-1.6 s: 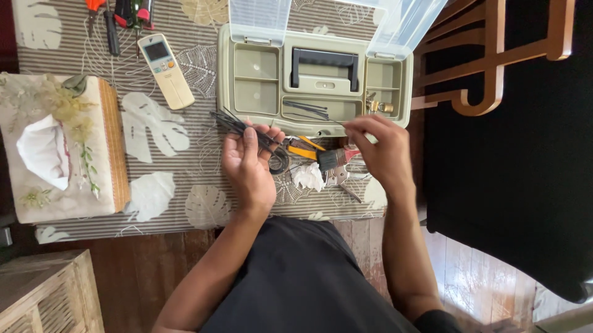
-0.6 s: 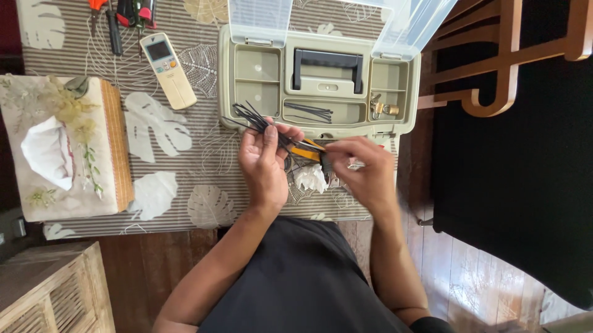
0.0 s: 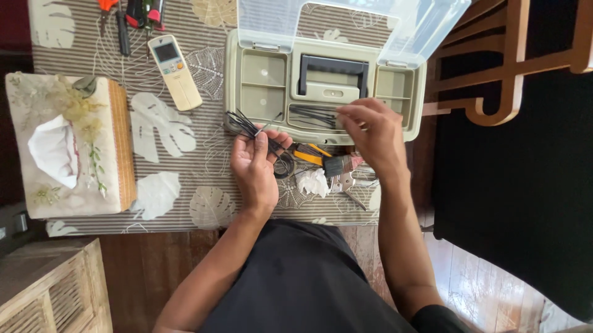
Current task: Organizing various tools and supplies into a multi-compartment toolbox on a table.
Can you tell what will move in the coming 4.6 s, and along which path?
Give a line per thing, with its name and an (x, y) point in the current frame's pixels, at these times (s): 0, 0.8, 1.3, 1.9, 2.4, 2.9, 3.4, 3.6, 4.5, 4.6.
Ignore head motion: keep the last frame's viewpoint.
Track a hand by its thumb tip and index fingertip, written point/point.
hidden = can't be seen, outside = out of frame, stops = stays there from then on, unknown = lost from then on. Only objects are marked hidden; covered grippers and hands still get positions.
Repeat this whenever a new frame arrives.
bundle of black cable ties: (254, 132) (247, 140) (262, 139) (293, 151) (309, 165) (286, 156) (236, 165) (236, 169) (256, 173) (256, 172)
black cable tie: hidden hidden hidden hidden hidden hidden (274, 188) (274, 188) (305, 122) hidden
left hand: (261, 135)/(261, 127) (254, 144)/(255, 138) (271, 145)/(272, 138) (299, 161)/(305, 154) (311, 172)/(317, 168) (284, 165)/(293, 156) (233, 174)/(242, 170) (236, 177)/(244, 174) (255, 182)/(262, 179) (256, 182)/(264, 177)
right hand: (340, 117)/(338, 108) (334, 116)/(329, 106) (312, 153)/(312, 143) (321, 145)/(321, 135) (313, 154)/(313, 137) (332, 105)/(328, 95) (322, 156)/(321, 149) (282, 191)/(289, 193) (317, 126)/(319, 117) (312, 123)/(314, 112)

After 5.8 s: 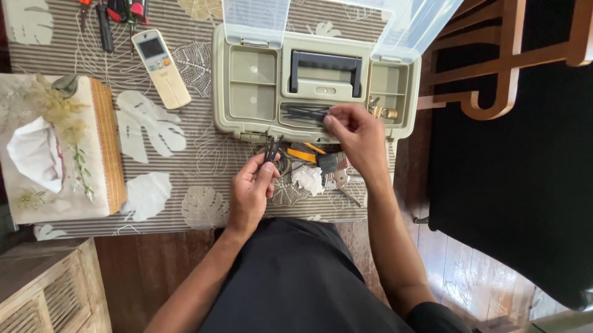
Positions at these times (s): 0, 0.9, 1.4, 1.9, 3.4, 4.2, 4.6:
bundle of black cable ties: (270, 154) (296, 157) (275, 152) (293, 152) (292, 152) (270, 149) (293, 149)
left hand: (271, 165)/(278, 157) (291, 165)/(296, 161) (271, 162)/(282, 157) (288, 163)/(297, 155) (289, 163)/(299, 158) (267, 157)/(276, 152) (288, 157)/(297, 154)
right hand: (329, 118)/(330, 111) (340, 122)/(338, 115) (331, 119)/(334, 110) (312, 142)/(311, 135) (310, 144)/(305, 145) (329, 101)/(327, 92) (310, 142)/(308, 133)

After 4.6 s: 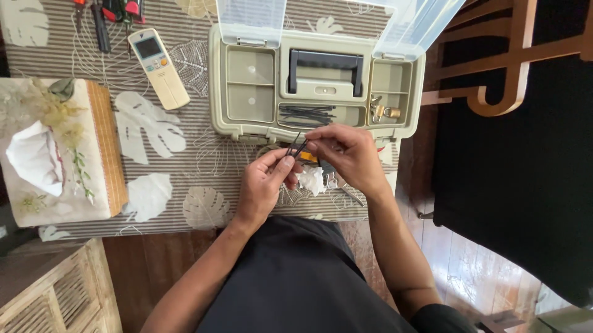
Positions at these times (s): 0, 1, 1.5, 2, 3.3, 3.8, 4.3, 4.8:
bundle of black cable ties: (295, 151) (279, 156) (279, 156) (285, 157) (269, 157) (295, 163) stops
left hand: (289, 159)/(299, 155) (277, 164)/(285, 158) (278, 161)/(287, 156) (284, 163)/(292, 156) (269, 167)/(278, 163) (294, 170)/(303, 169) stops
right hand: (311, 144)/(310, 135) (342, 112)/(341, 108) (323, 131)/(323, 121) (315, 137)/(314, 121) (315, 118)/(310, 105) (306, 158)/(302, 148) (329, 140)/(328, 128) (350, 127)/(346, 130)

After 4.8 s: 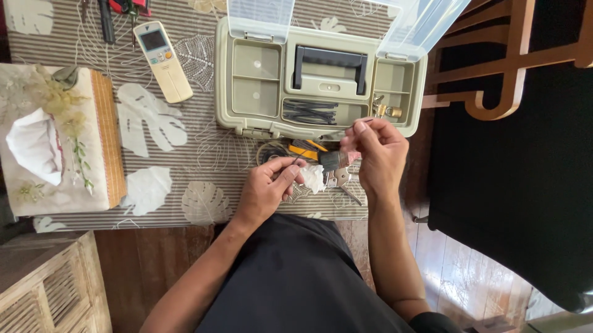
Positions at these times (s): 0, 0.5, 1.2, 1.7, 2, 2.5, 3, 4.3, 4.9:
bundle of black cable ties: (296, 159) (276, 152) (275, 140) hidden hidden hidden hidden hidden hidden
black cable tie: hidden hidden hidden hidden hidden hidden hidden (302, 179) (319, 185)
crumpled white tissue: (313, 178) (313, 178) (313, 178) (313, 178) (313, 178) (313, 178) (299, 182) (303, 188) (303, 165)
left hand: (296, 168)/(304, 166) (278, 158)/(286, 152) (280, 140)/(284, 133) (277, 146)/(282, 138) (297, 148)/(300, 137) (285, 119)/(285, 101) (272, 168)/(282, 155) (294, 184)/(296, 177) (311, 192)/(310, 186)
right hand: (356, 125)/(352, 127) (342, 118)/(343, 117) (293, 169)/(296, 167) (333, 112)/(333, 106) (338, 115)/(338, 101) (341, 116)/(343, 102) (305, 180)/(304, 176) (305, 184)/(308, 176) (324, 185)/(330, 167)

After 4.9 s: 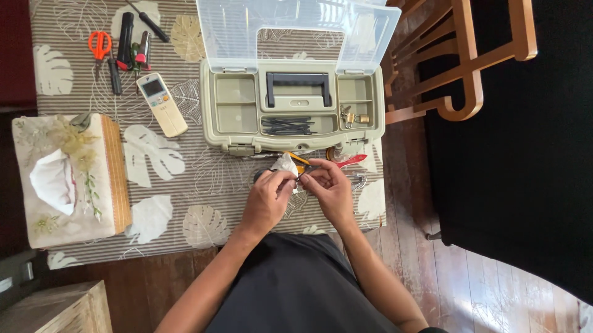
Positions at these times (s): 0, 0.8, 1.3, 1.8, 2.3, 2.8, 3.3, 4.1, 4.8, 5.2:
black cable tie: (300, 177) (305, 172) (305, 168) (286, 124) hidden hidden hidden hidden hidden hidden
bunch of small keys: (347, 114) (347, 114) (347, 114) (347, 114) (347, 114) (347, 114) (346, 127) (389, 103) (299, 110) (243, 114)
left hand: (293, 183)/(292, 178) (299, 181)/(298, 173) (295, 179)/(294, 171) (241, 176)/(239, 170) (223, 178)/(221, 171) (277, 129)/(281, 115) (279, 119)/(283, 108) (296, 129)/(297, 118) (274, 122)/(273, 109) (244, 111)/(245, 95)
right hand: (306, 177)/(310, 161) (314, 171)/(311, 166) (314, 167)/(310, 163) (306, 125)/(301, 117) (302, 123)/(294, 113) (298, 133)/(301, 117) (348, 112)/(353, 101) (399, 84)/(398, 84) (320, 126)/(319, 119) (366, 117)/(363, 102)

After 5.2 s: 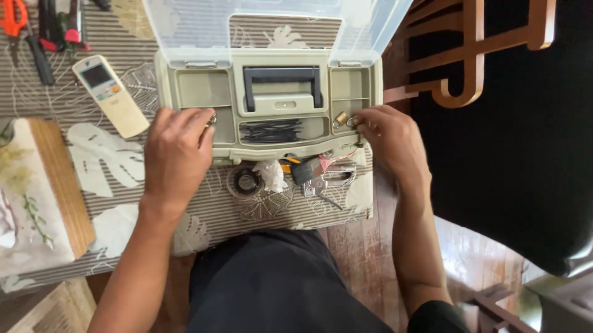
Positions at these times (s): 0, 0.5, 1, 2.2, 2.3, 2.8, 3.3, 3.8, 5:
small brass padlock: (355, 121) hidden hidden hidden hidden hidden (208, 143) stops
small brass padlock: (340, 119) (337, 115) hidden hidden hidden hidden (184, 133) (186, 138) (186, 138)
black electrical tape roll: (246, 180) (246, 180) (246, 180) (246, 180) (246, 180) (246, 180) (246, 180) (241, 187) (216, 194)
left hand: (210, 129)/(211, 110) (168, 126)/(166, 120) (177, 146)/(176, 137) (231, 191)/(233, 185) (206, 170)/(204, 160) (180, 140)/(174, 118) (179, 157)/(179, 146) (185, 197)/(184, 188) (202, 198)/(207, 188)
right hand: (359, 130)/(356, 111) (338, 119)/(340, 106) (334, 121)/(342, 113) (335, 118)/(337, 122) (296, 124)/(298, 128) (190, 134)/(192, 124) (249, 188)/(245, 181) (241, 193)/(238, 181) (247, 194)/(244, 184)

